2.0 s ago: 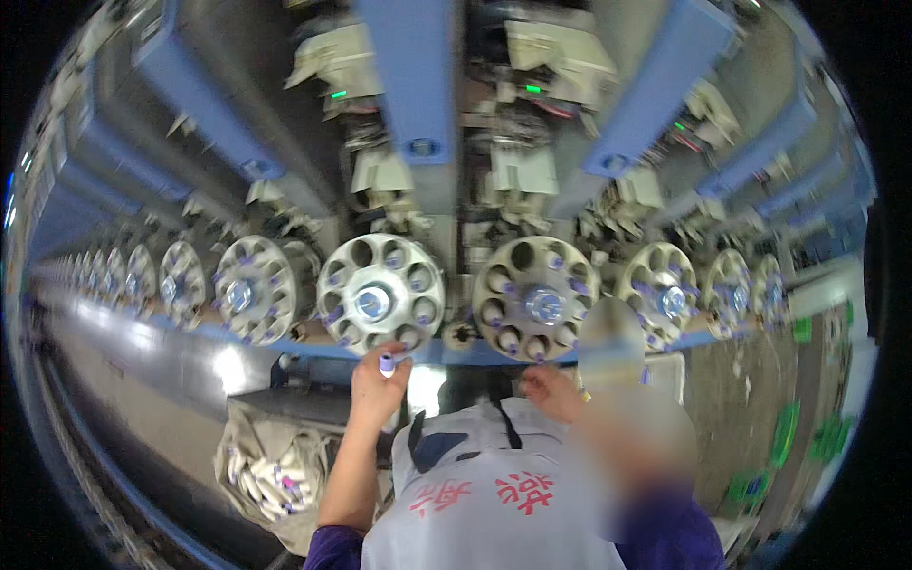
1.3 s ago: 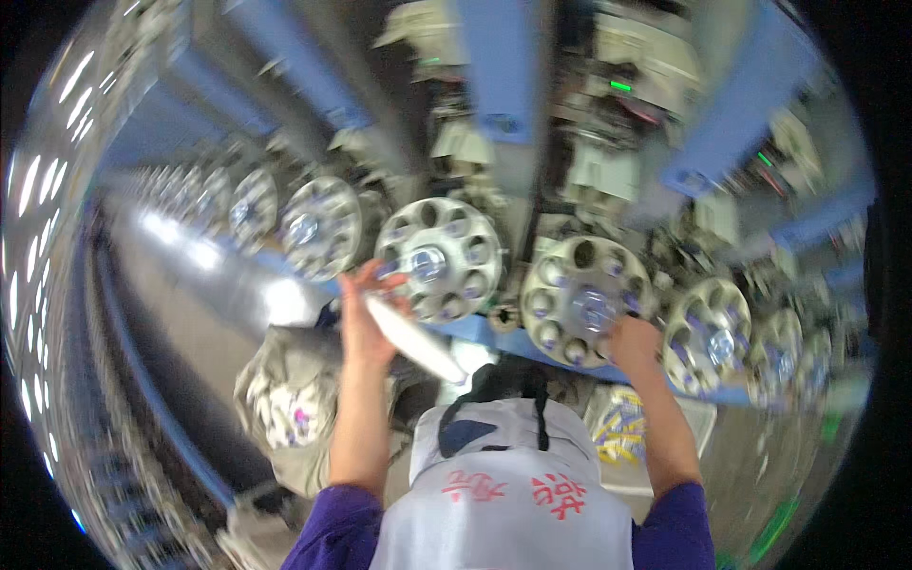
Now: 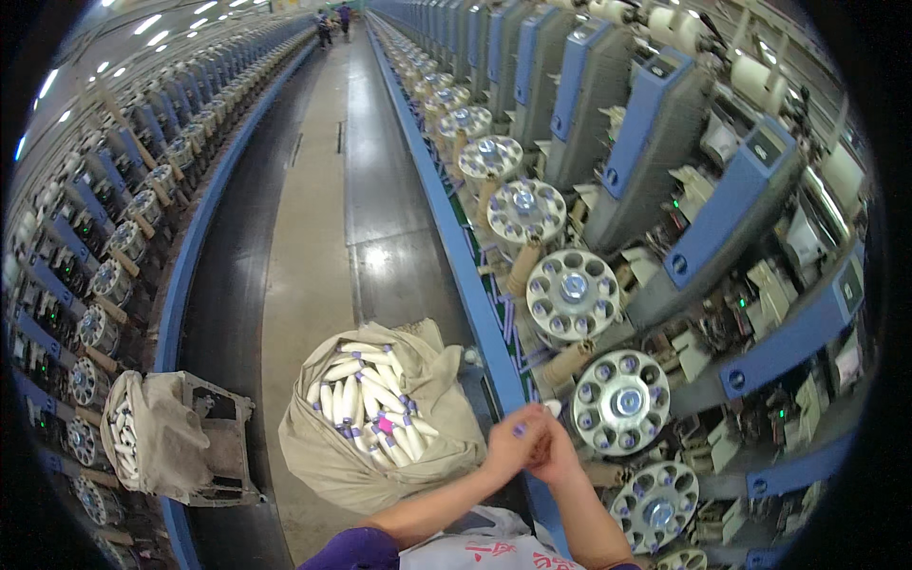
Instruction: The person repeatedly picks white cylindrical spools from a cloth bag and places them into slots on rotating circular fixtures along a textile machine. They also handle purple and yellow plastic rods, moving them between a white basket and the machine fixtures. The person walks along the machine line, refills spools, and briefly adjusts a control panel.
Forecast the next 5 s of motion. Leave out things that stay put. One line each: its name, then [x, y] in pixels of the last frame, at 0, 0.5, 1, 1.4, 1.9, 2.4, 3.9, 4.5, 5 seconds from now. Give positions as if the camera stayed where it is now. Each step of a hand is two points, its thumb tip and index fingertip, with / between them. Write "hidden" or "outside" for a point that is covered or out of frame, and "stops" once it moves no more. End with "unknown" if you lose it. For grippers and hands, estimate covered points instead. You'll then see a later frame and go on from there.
cart with cloth bag of spools: [379, 413] [379, 413] [359, 367] [354, 306] [358, 291] [327, 170] stops
white yarn spool: [539, 416] [590, 280] hidden hidden hidden hidden hidden hidden hidden
white yarn spool: hidden hidden hidden hidden [366, 257] [350, 188] hidden hidden hidden
white yarn spool: hidden hidden hidden hidden [321, 278] [306, 232] [468, 132] [389, 109] [380, 108]
left hand: [539, 419]/[539, 411] [408, 401]/[406, 399] [354, 407]/[346, 392] [349, 314]/[346, 315] [336, 273]/[328, 281] [310, 228]/[306, 230] [471, 134]/[470, 130] [383, 100]/[388, 101] [372, 98]/[377, 100]
right hand: [548, 412]/[532, 421] [598, 272]/[588, 285] [587, 295]/[596, 299] [364, 259]/[366, 253] [369, 256]/[387, 264] [345, 191]/[351, 189] [471, 165]/[473, 163] [421, 122]/[419, 124] [390, 113]/[392, 118]

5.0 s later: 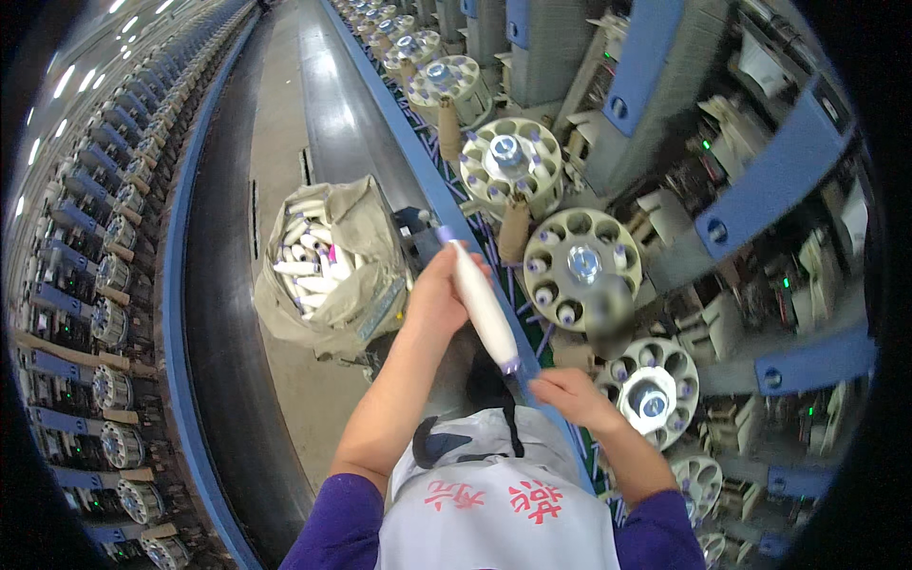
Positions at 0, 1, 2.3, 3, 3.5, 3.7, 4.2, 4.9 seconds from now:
white yarn spool: hidden hidden [376, 106] [507, 119] [375, 73] [331, 74] [290, 81] [275, 70]
left hand: [440, 247]/[458, 248] [476, 205]/[479, 199] [390, 77]/[396, 81] [514, 121]/[513, 113] [357, 49]/[369, 53] [309, 58]/[319, 61] [290, 65]/[295, 71] [254, 66]/[262, 65]
right hand: [541, 387]/[546, 395] [521, 265]/[531, 253] [528, 162]/[534, 158] [529, 177]/[539, 173] [408, 100]/[409, 106] [431, 89]/[430, 95] [407, 62]/[416, 63] [290, 64]/[288, 68]

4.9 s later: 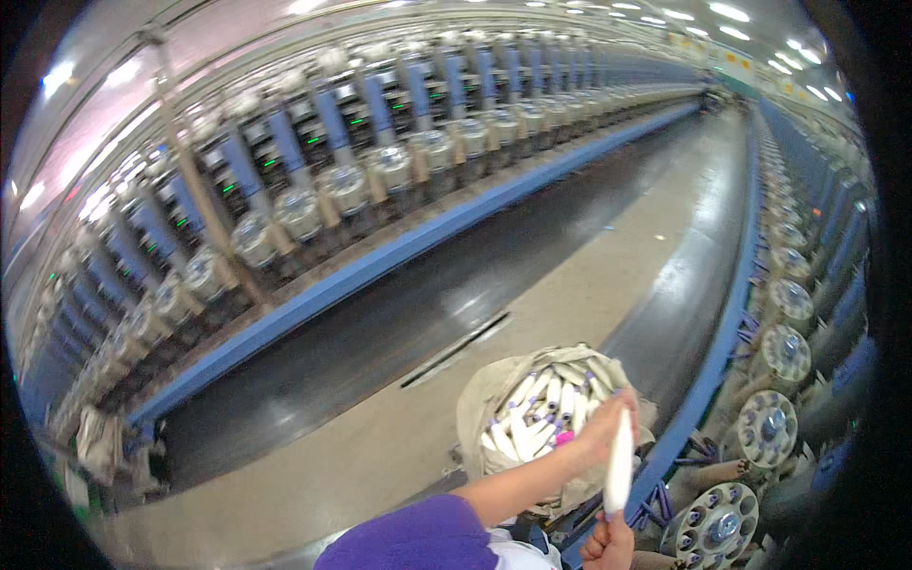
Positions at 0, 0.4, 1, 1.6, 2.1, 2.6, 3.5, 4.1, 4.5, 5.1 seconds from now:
white yarn spool: [620, 463] [657, 527] hidden hidden hidden hidden hidden hidden hidden hidden
white yarn spool: hidden hidden hidden hidden [647, 349] [743, 412] hidden hidden hidden hidden
white yarn spool: hidden hidden hidden [564, 392] [590, 328] [724, 400] [728, 550] [788, 387] [792, 365] [802, 419]
left hand: [627, 393]/[635, 410] [667, 486]/[667, 487] unknown
right hand: [621, 514]/[608, 518] outside unknown

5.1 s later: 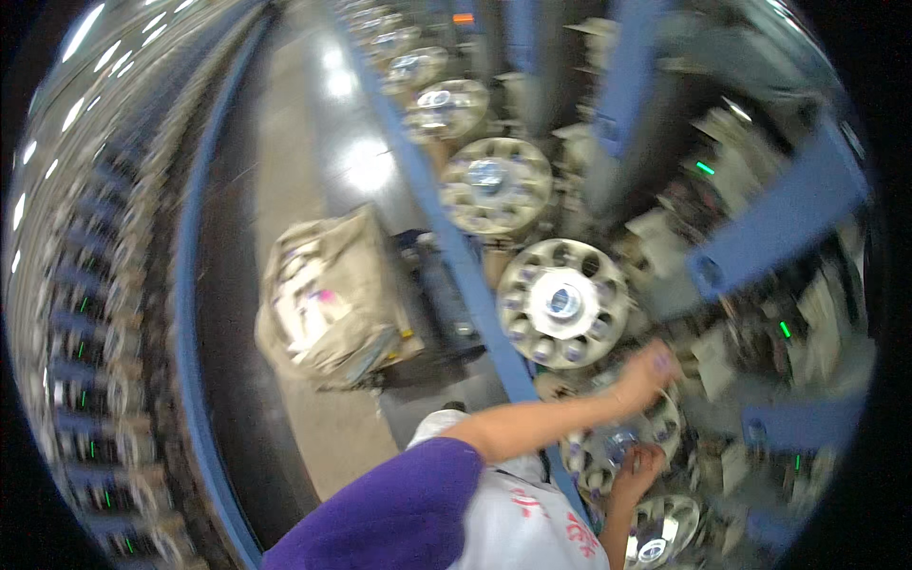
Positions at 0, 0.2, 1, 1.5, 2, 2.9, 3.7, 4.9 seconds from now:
white yarn spool: hidden hidden hidden [369, 225] [561, 256] [613, 257] [599, 268] hidden
white yarn spool: hidden hidden [309, 286] [345, 233] [519, 260] [578, 266] [562, 258] hidden
left hand: [668, 371]/[664, 365] [620, 420]/[631, 404] [316, 284]/[305, 278] [355, 208]/[366, 194] [532, 192]/[543, 194] [586, 194]/[592, 194] [610, 209]/[614, 212] [426, 228]/[431, 243]
right hand: [634, 455]/[636, 455] [626, 451]/[632, 445] [372, 258]/[375, 258] [429, 295]/[424, 306] [531, 338]/[523, 329] [616, 381]/[614, 368] [577, 391]/[566, 396] [408, 178]/[413, 166]

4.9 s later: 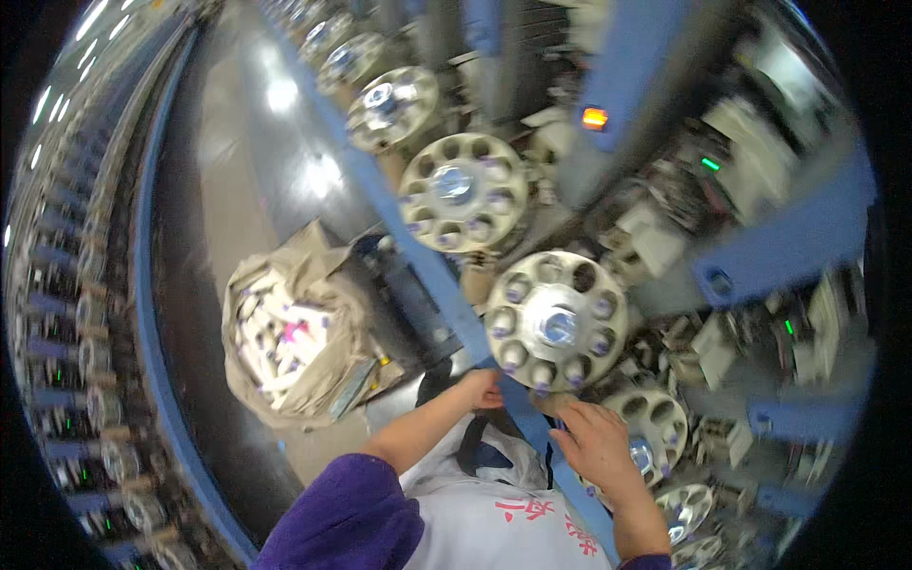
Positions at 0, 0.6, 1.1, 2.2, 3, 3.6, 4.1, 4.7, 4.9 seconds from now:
white yarn spool: hidden hidden hidden [435, 355] [642, 454] [554, 256] hidden hidden hidden
white yarn spool: hidden hidden hidden [395, 343] [622, 442] [507, 250] [552, 284] [412, 157] [419, 140]
left hand: [498, 369]/[496, 377] [321, 334]/[319, 335] [277, 351]/[271, 352] [418, 283]/[443, 287] [676, 414]/[673, 409] [554, 171]/[556, 187] [597, 257]/[599, 251] [391, 90]/[407, 104] [419, 92]/[427, 106]
right hand: [566, 437]/[571, 415] [409, 372]/[409, 371] [303, 319]/[306, 306] [602, 488]/[606, 486] [661, 452]/[663, 442] [606, 380]/[622, 365] [595, 338]/[603, 338] [590, 276]/[584, 280] [501, 216]/[506, 220]

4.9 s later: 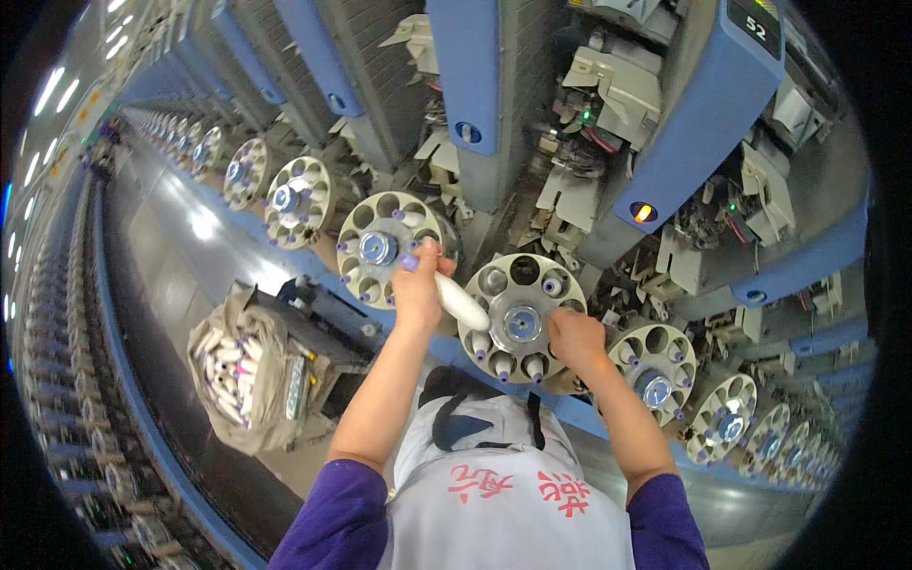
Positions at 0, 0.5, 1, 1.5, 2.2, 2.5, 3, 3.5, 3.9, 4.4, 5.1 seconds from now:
brown cardboard cone: [566, 382] [582, 382] [632, 374] [495, 214] [620, 202] [629, 193] outside outside outside outside hidden
left hand: [430, 245]/[441, 254] [512, 419]/[511, 414] [539, 431]/[546, 420] [507, 197]/[502, 186] [590, 220]/[652, 155] [667, 157]/[685, 162] outside unknown
right hand: [555, 326]/[558, 324] [580, 373]/[595, 356] [634, 408]/[656, 377] [553, 196]/[566, 192] [676, 318]/[666, 312] [696, 189]/[680, 197] unknown

